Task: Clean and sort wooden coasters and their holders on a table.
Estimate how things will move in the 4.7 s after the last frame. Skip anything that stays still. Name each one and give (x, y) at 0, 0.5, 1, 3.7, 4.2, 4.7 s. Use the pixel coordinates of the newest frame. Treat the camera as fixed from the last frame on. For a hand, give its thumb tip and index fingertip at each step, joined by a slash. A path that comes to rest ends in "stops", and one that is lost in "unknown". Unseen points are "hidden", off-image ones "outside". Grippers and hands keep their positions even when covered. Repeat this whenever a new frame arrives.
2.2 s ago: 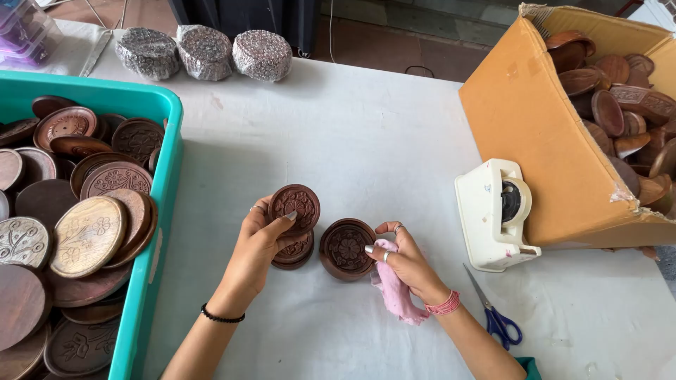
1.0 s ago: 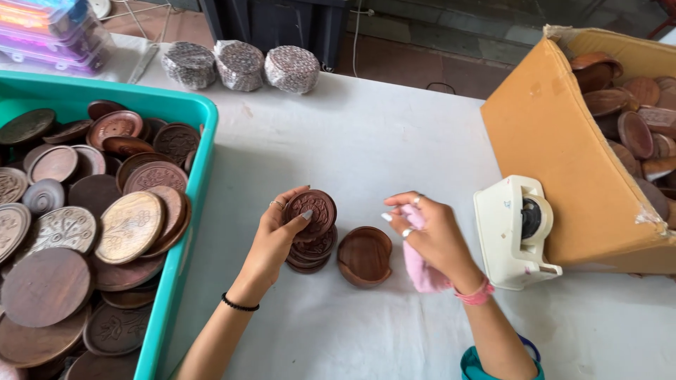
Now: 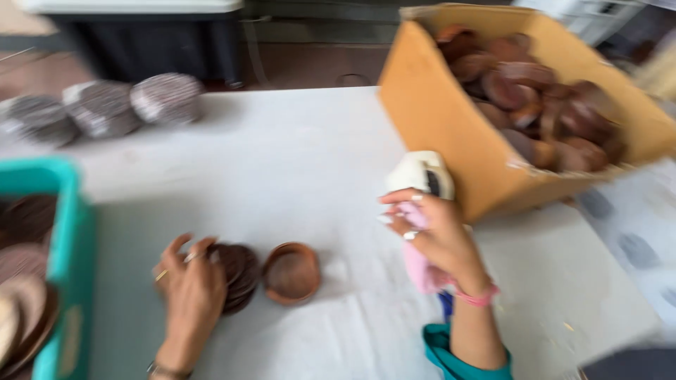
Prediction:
pink cloth: (423, 259) (444, 261) (455, 269) (623, 185) (620, 167) (448, 270)
dark floral carved coaster: (232, 271) (235, 276) (223, 274) hidden hidden (247, 251)
reddish-brown engraved coaster: hidden hidden hidden (571, 153) (585, 112) (356, 285)
left hand: (215, 259)/(211, 240) (241, 316)/(239, 249) (235, 292)/(218, 252) unknown
right hand: (387, 222)/(383, 206) (409, 228)/(406, 209) (419, 235)/(416, 213) (576, 164)/(587, 144) (590, 126)/(600, 111) (396, 310)/(382, 299)

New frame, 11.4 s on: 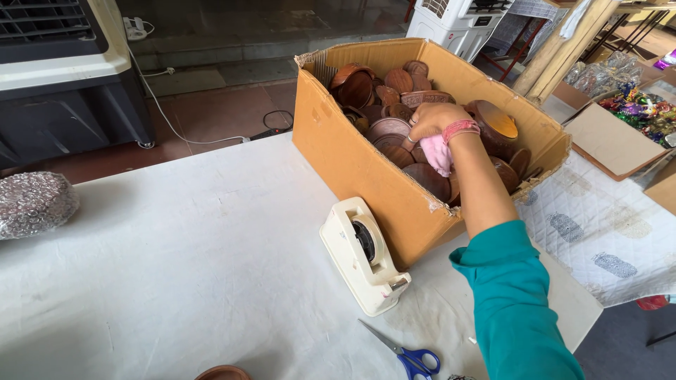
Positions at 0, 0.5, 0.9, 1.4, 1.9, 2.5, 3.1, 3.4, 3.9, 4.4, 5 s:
pink cloth: (436, 153) (439, 146) (508, 171) outside outside outside outside outside outside outside outside
bunch of wooden coasters: (393, 135) (401, 134) (459, 119) outside outside outside outside outside outside outside outside
right hand: (410, 148)/(419, 135) (403, 136)/(422, 123) (473, 122)/(476, 117) outside outside outside outside outside outside outside outside

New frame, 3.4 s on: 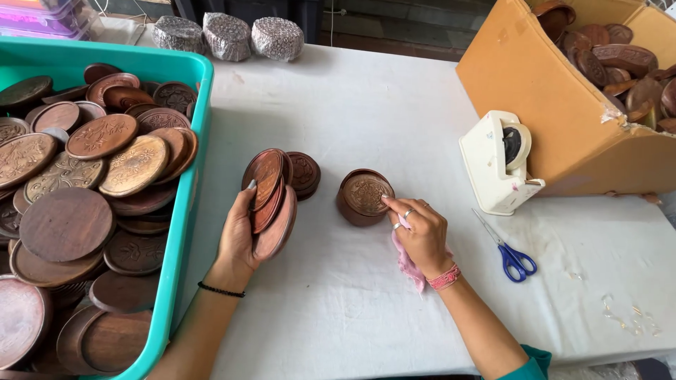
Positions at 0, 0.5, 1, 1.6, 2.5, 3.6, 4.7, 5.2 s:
pink cloth: (408, 262) (407, 259) (391, 258) (383, 252) (411, 241) (409, 238) (413, 251) (411, 253)
bunch of wooden coasters: (269, 203) (269, 202) (287, 210) (301, 216) (86, 158) hidden hidden hidden
light brown carved coaster: (368, 194) (366, 191) (359, 208) (307, 208) (97, 126) hidden hidden hidden
pale golden carved coaster: (133, 166) (133, 166) (133, 166) (133, 166) (133, 166) (30, 114) (38, 108) (38, 108)
left hand: (253, 186)/(275, 185) (249, 189)/(270, 187) (275, 191)/(271, 182) (300, 207)/(274, 178) (93, 133)/(22, 60) (91, 151)/(93, 119) (109, 137)/(90, 127) (94, 139)/(78, 125)
right hand: (389, 211)/(385, 197) (388, 205)/(384, 197) (390, 224)/(381, 214) (360, 240)/(359, 215) (352, 245)/(349, 230) (364, 259)/(362, 256) (351, 266)/(351, 255) (349, 265)/(347, 252)

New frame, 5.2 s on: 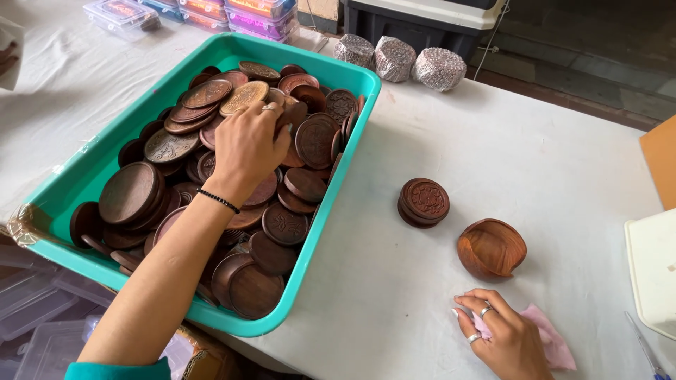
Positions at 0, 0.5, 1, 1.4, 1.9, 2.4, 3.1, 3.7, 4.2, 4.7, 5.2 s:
pink cloth: (544, 336) (540, 332) (530, 313) (534, 319) (538, 328) (542, 332) (540, 336) (362, 248) (354, 226) (452, 251) (474, 271)
dark floral carved coaster: (426, 198) (426, 198) (426, 198) (426, 198) (426, 198) (426, 198) (426, 198) (426, 198) (426, 198) (417, 190) (395, 225)
left hand: (285, 126)/(277, 112) (309, 115)/(301, 95) (281, 97)/(271, 82) (287, 127)/(272, 106) (319, 153)/(327, 119) (320, 143)/(324, 122) (305, 114)/(301, 105) (310, 133)/(304, 130) (314, 122)/(302, 122) (311, 141)/(301, 131) (320, 146)/(302, 139)
right hand: (459, 315)/(460, 301) (451, 316)/(453, 306) (450, 320)/(452, 309) (453, 321)/(454, 311) (452, 323)/(452, 309) (450, 318)/(450, 304) (450, 322)/(449, 308) (299, 232)/(303, 232) (297, 201)/(298, 205) (404, 208)/(426, 171) (389, 252)/(391, 211)

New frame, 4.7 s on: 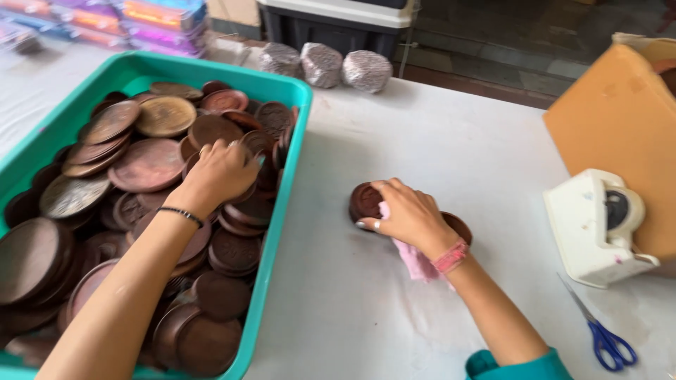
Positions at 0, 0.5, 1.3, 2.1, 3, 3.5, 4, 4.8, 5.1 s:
pink cloth: (412, 256) (435, 273) (459, 287) (450, 290) (512, 294) (425, 303) (439, 298) (497, 292) (489, 283)
dark floral carved coaster: (370, 201) (355, 239) (374, 211) stops
small dark wooden coaster: hidden hidden hidden (217, 135) (376, 260) (395, 302) (426, 288) (461, 251) (450, 241)
left hand: (254, 167)/(241, 158) (264, 172)/(244, 167) (290, 146)/(269, 150) (240, 137)/(236, 144) (376, 247)/(365, 237) (392, 268)/(384, 288) (406, 295)/(409, 271) (445, 226)/(480, 232) (428, 217)/(463, 220)
right hand: (360, 222)/(375, 182) (353, 269)/(348, 228) (378, 294)/(378, 261) (411, 314)/(413, 292) (538, 274)/(571, 251) (401, 342)/(405, 280) (449, 311)/(443, 274) (469, 289)/(486, 247) (447, 289)/(450, 263)

